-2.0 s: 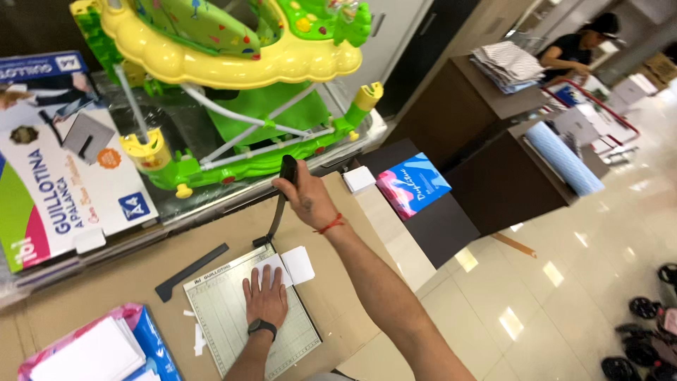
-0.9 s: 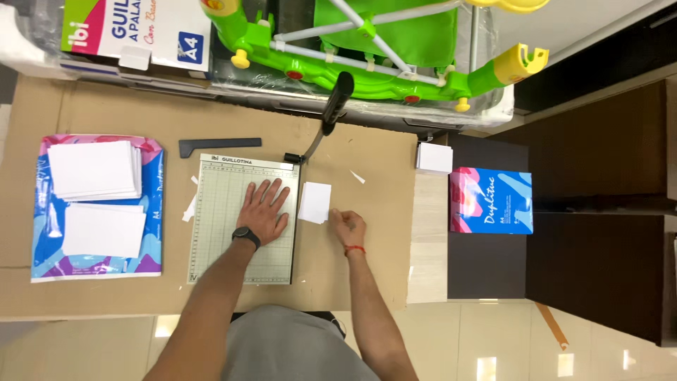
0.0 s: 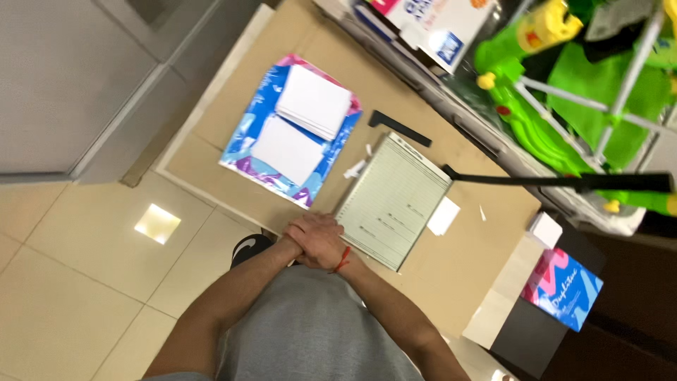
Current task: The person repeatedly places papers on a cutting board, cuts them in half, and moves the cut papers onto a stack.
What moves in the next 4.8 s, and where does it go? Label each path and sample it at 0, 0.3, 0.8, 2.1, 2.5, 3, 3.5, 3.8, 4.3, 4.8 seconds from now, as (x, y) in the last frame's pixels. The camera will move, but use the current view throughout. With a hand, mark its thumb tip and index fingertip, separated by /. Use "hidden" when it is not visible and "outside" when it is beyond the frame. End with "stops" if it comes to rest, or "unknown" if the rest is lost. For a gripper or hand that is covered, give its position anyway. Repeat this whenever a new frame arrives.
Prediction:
left hand: (293, 253)/(310, 236) (268, 221)/(272, 208) (265, 200)/(266, 179) (279, 162)/(281, 162) (277, 163)/(279, 160) (277, 164)/(280, 162) (272, 160)/(277, 159) (265, 164)/(263, 144) (259, 168)/(249, 146) (263, 168)/(260, 157)
right hand: (280, 268)/(277, 224) (247, 259)/(240, 205) (285, 180)/(295, 157) (282, 175)/(290, 154) (284, 174)/(293, 152) (284, 175)/(292, 152) (286, 172)/(292, 151) (280, 168)/(291, 149) (281, 176)/(291, 149) (280, 175)/(289, 152)

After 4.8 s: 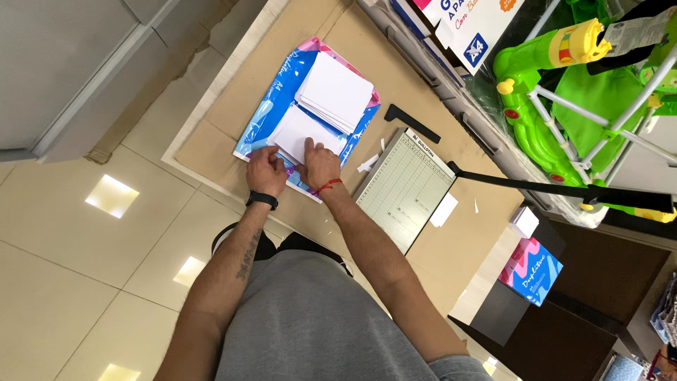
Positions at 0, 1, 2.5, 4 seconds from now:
white paper sheets: (304, 135) (302, 145) (408, 227) (440, 214)
left hand: (280, 160)/(277, 149) (285, 153)/(274, 125) (396, 223)/(401, 220) (434, 219)/(443, 208)
right hand: (297, 168)/(308, 144) (324, 156)/(326, 151) (420, 234)/(421, 229) (450, 213)/(446, 214)

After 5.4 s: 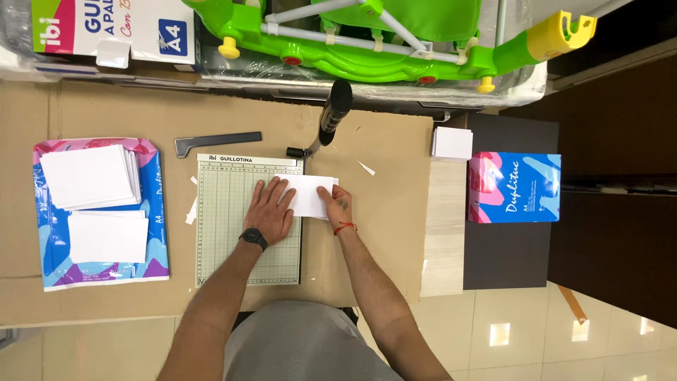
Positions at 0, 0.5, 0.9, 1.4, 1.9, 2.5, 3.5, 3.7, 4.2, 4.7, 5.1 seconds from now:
black guillotine blade lever: (328, 127) (328, 127) (328, 127) (317, 200) (307, 240) (326, 160) (336, 124) stops
white paper sheets: (305, 196) (304, 195) (306, 194) (310, 195) (301, 198) (297, 199) (319, 199) stops
left hand: (292, 210)/(294, 190) (294, 210)/(298, 188) (296, 210)/(300, 188) (300, 209)/(303, 186) (297, 214)/(301, 190) (298, 215)/(300, 189) (298, 216)/(300, 191) (298, 216)/(301, 191) (294, 216)/(297, 192) (211, 318)/(218, 305) (166, 319)/(170, 305)
right hand: (314, 185)/(315, 189) (315, 185)/(317, 189) (352, 160)/(350, 159) (316, 190)/(334, 186) (292, 325)/(303, 331) (338, 145)/(353, 151) (326, 200)/(330, 201) (333, 205)/(342, 208) (315, 269)/(316, 268) (181, 266)/(189, 263) (138, 264)/(125, 235)

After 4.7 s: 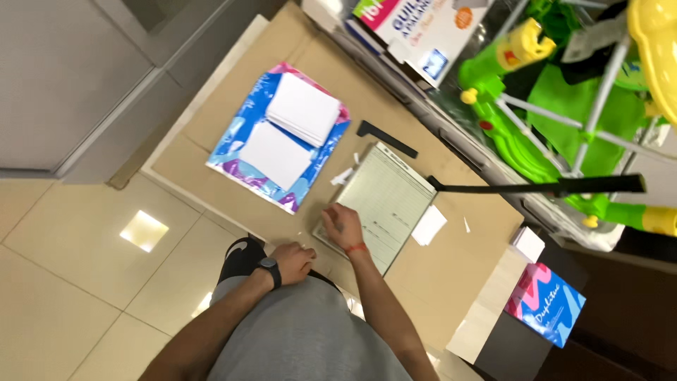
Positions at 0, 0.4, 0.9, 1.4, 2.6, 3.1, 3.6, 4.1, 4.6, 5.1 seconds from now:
white paper sheets: (275, 155) (275, 155) (270, 150) (268, 149) (265, 148) (263, 145) (264, 147) (261, 149) (268, 158) (342, 203)
left hand: (310, 264)/(314, 257) (272, 243)/(274, 233) (265, 236)/(267, 227) (255, 208)/(259, 192) (246, 160)/(247, 146) (251, 159)/(254, 147) (250, 158)/(250, 146) (242, 160)/(236, 142) (266, 154)/(274, 140) (326, 192)/(333, 189)
right hand: (321, 210)/(322, 211) (272, 186)/(281, 159) (281, 177)/(283, 154) (265, 174)/(282, 151) (252, 167)/(281, 151) (248, 170)/(279, 151) (254, 166)/(280, 152) (262, 161)/(279, 153) (279, 167)/(279, 163) (358, 215)/(362, 210)

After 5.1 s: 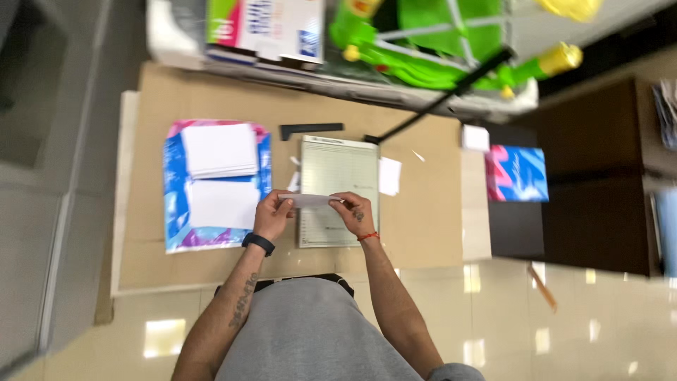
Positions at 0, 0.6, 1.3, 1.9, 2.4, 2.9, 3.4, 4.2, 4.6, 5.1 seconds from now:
white paper sheets: (309, 200) (348, 217) (354, 218) (365, 210) (366, 200) (370, 232) (383, 172) (381, 169) (381, 170) (386, 171)
left hand: (290, 200)/(294, 194) (330, 216)/(337, 210) (336, 216)/(340, 214) (345, 211)/(349, 207) (360, 210)/(355, 211) (362, 222)/(353, 218) (375, 180)/(377, 166) stops
right hand: (329, 201)/(329, 195) (362, 217)/(360, 211) (367, 218)/(367, 212) (379, 210)/(378, 206) (374, 212)/(373, 213) (380, 225)/(381, 224) (387, 174)/(388, 175) (387, 171)/(386, 173) (388, 171)/(387, 174) (415, 157)/(413, 158)

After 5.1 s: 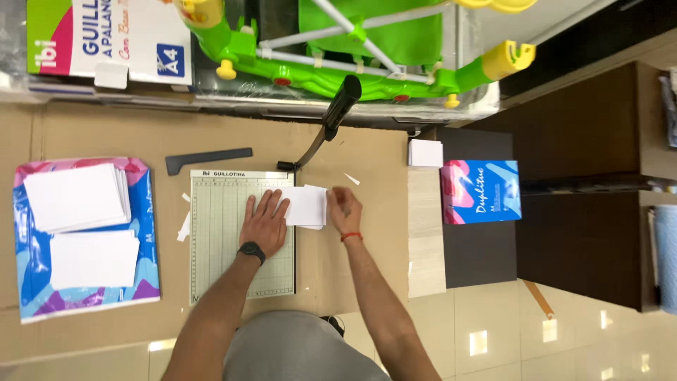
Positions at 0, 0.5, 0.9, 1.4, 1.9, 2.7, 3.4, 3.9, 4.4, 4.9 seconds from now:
black guillotine blade lever: (328, 127) (310, 152) (296, 251) (316, 226) (328, 145) (330, 135) stops
left hand: (285, 219)/(289, 200) (282, 218)/(287, 198) (284, 224)/(287, 201) (286, 223)/(290, 200) (288, 222)/(290, 199) (285, 223)/(286, 202) (257, 275)/(260, 265) (158, 337)/(167, 322) (138, 326)/(147, 314) (133, 326)/(142, 314)
right hand: (330, 189)/(333, 188) (316, 115)/(324, 109) (287, 325)/(298, 331) (322, 256)/(341, 245) (323, 147)/(349, 126) (320, 211)/(328, 212) (258, 258)/(265, 259) (121, 293)/(117, 262) (128, 275)/(118, 249) (103, 285)/(100, 248)

